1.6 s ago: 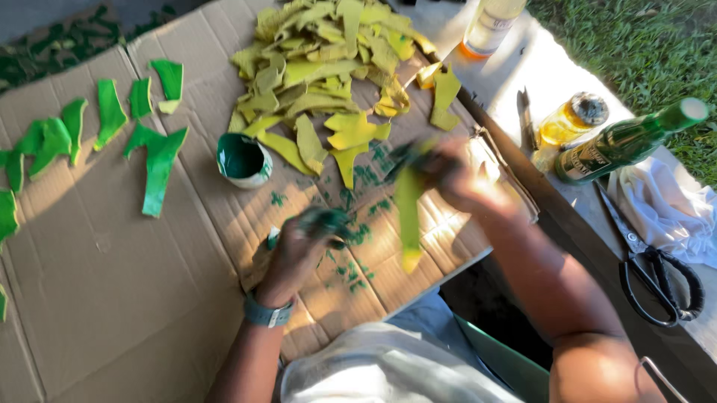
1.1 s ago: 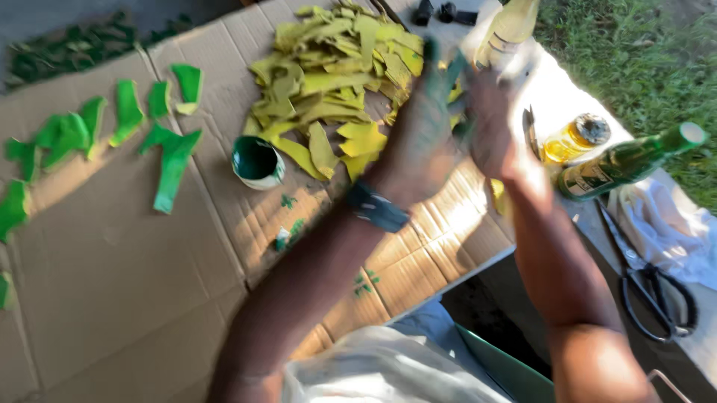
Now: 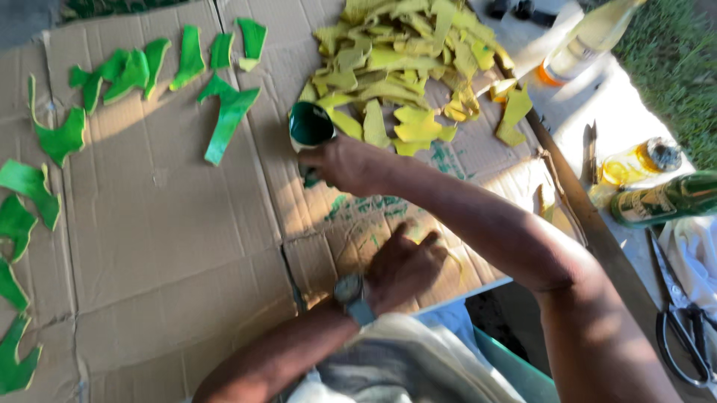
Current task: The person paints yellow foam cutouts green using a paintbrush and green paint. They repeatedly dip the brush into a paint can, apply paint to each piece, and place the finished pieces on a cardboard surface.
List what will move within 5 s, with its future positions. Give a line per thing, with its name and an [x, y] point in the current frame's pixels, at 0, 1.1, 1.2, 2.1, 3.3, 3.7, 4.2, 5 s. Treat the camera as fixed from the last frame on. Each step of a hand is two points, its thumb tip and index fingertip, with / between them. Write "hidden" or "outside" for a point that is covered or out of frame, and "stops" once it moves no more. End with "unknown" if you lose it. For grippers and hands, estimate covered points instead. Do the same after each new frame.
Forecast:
long narrow foam cutout: [421, 235] [429, 217] [429, 219] [435, 215] [435, 207] [429, 203] stops
small green-stained paint applicator: [308, 176] [416, 118] [449, 151] [449, 183] [447, 183] [440, 191] [423, 225] [441, 165]
left hand: [432, 260]/[433, 259] [408, 244]/[415, 218] [412, 240]/[413, 215] [413, 264]/[422, 221] [402, 254]/[418, 217] [395, 249]/[396, 198] [382, 241]/[401, 208] [391, 237]/[398, 194]
right hand: [322, 179]/[306, 165] [424, 127]/[419, 117] [452, 160]/[446, 152] [448, 186]/[446, 181] [444, 190]/[446, 186] [450, 190]/[440, 196] [429, 229]/[426, 223] [439, 200]/[437, 196]

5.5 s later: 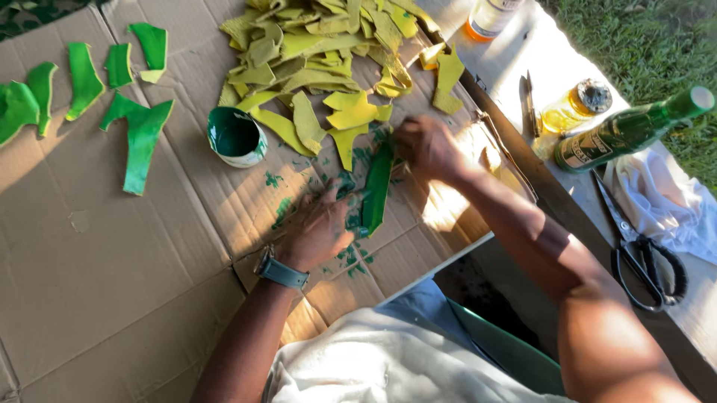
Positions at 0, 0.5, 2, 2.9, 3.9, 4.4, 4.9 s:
small green-stained paint applicator: [391, 141] [377, 207] [398, 139] [393, 215] [383, 176] [372, 216] [384, 190]
left hand: [352, 236]/[351, 197] [341, 237]/[347, 190] [356, 235]/[355, 193] [350, 236]/[345, 182] [347, 232]/[343, 177] [339, 232]/[333, 178] [348, 230]/[329, 174]
right hand: [397, 153]/[393, 146] [395, 195]/[391, 185] [411, 178]/[402, 156] [395, 226]/[385, 220] [396, 189]/[388, 191] [378, 223]/[374, 219] [390, 194]/[382, 189]

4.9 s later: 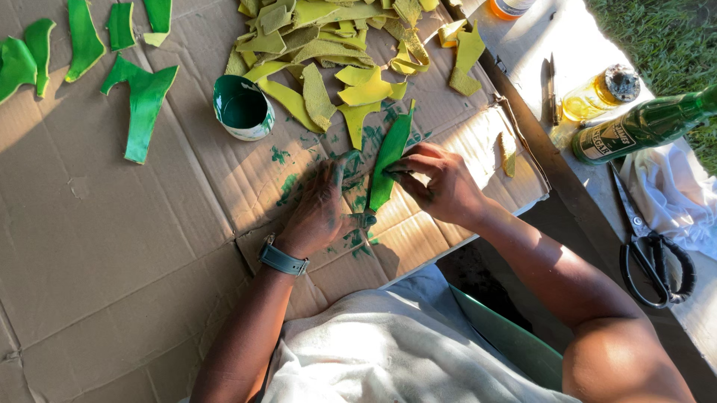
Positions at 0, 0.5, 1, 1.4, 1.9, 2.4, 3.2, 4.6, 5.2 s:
long narrow foam cutout: [389, 159] [386, 171] [391, 160] [397, 159] [411, 169] [242, 188] [82, 134] [61, 131] [61, 131]
jagged multi-lobed foam cutout: [369, 86] [369, 86] [369, 86] [369, 86] [369, 86] [369, 86] [369, 86] [381, 25] [480, 275]
small green-stained paint applicator: [394, 174] [387, 161] [382, 200] [447, 96] [480, 109] [443, 105] [351, 202] [411, 181] [320, 200]
left hand: [353, 213]/[337, 153] [347, 212]/[349, 157] [356, 215]/[341, 152] [377, 198]/[359, 135] [438, 116]/[423, 108] [227, 122]/[234, 116] [66, 79]/[45, 72] [347, 34]/outside [445, 269]/[467, 239]
right hand: [400, 178]/[392, 172] [393, 168]/[389, 161] [396, 208]/[392, 204] [450, 98]/[445, 94] [479, 117]/[480, 108] [446, 113]/[450, 108] [364, 205]/[357, 199] [429, 173]/[416, 177] [482, 121]/[468, 111]

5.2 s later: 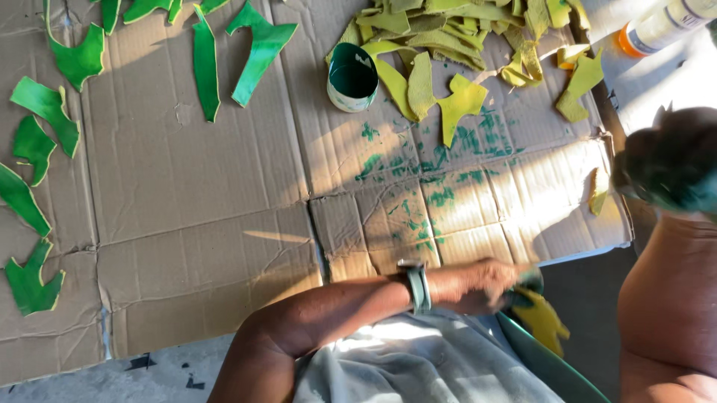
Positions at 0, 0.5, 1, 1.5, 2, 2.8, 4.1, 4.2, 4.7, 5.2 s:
jagged multi-lobed foam cutout: [541, 319] [519, 313] [517, 149] [532, 152] [548, 156] [548, 180] [548, 138] [561, 129] [540, 139] [525, 144]
small green-stained paint applicator: [419, 200] [352, 196] [363, 192] stops
left hand: [504, 302]/[536, 279] [502, 302]/[518, 285] [509, 146]/[512, 125] [529, 101]/[571, 93] [577, 175]/[594, 155] [565, 191]/[568, 189] [554, 154]/[528, 159] [555, 194]/[541, 191] [535, 146]/[530, 144] [508, 151]/[512, 147]
right hand: [634, 167]/[624, 154] [355, 205]/[350, 195] [576, 107]/[560, 62] [542, 134]/[569, 45] [567, 151]/[566, 134] [574, 148]/[568, 146] [582, 126]/[579, 110] [599, 125]/[602, 108] [637, 117]/[686, 72] [600, 171]/[609, 115]

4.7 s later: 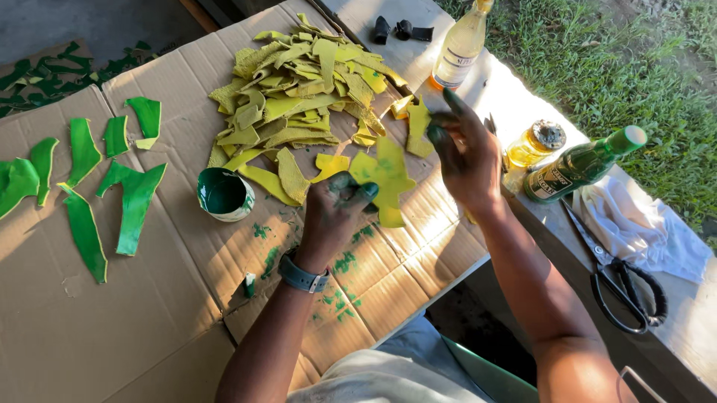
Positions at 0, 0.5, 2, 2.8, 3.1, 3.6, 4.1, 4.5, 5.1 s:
jagged multi-lobed foam cutout: [383, 179] [378, 186] [405, 159] [398, 198] [402, 205] [400, 198] [386, 182] [401, 190] [413, 165]
left hand: [378, 188]/[378, 185] [365, 197]/[369, 192] [410, 181]/[407, 164] [397, 215]/[390, 201] [401, 222]/[396, 209] [394, 212]/[387, 205] [384, 191]/[375, 183] [399, 203]/[380, 196] [336, 153]/[332, 151]
right hand: [436, 141]/[448, 100] [421, 193]/[408, 150] [440, 124]/[447, 128] [390, 200]/[413, 109] [397, 201]/[397, 131] [409, 148]/[411, 111] [417, 166]/[416, 128] [408, 178]/[409, 178] [423, 160]/[416, 157]

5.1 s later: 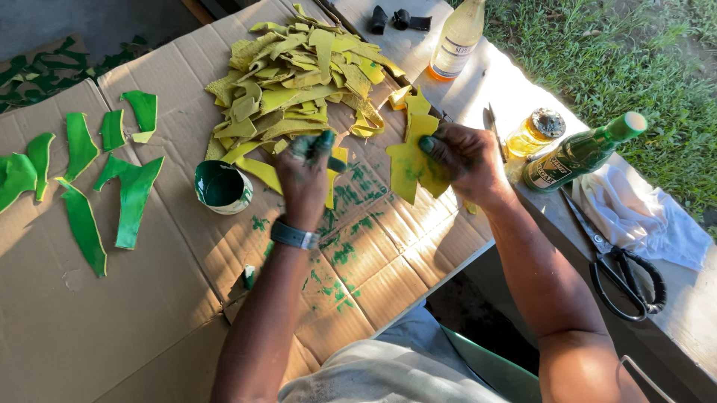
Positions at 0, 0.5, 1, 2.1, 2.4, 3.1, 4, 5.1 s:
jagged multi-lobed foam cutout: [416, 157] [398, 170] [304, 157] [346, 192] [346, 240] [355, 240] [349, 243] [359, 229]
small green-stained paint applicator: [249, 276] [249, 276] hidden hidden [236, 180] [232, 145] [350, 233] [371, 206]
left hand: [338, 143]/[334, 141] [376, 174]/[367, 168] [289, 168]/[283, 161] [320, 198]/[314, 190] [336, 225]/[329, 206] [280, 283]/[277, 249] [332, 274]/[312, 230] [347, 249]/[345, 221]
right hand: [427, 151]/[419, 149] [413, 186]/[424, 118] [360, 206]/[348, 183] [256, 379]/[242, 379] [256, 184]/[237, 184] [238, 159]/[235, 142] [357, 233]/[354, 229] [376, 208]/[373, 200]

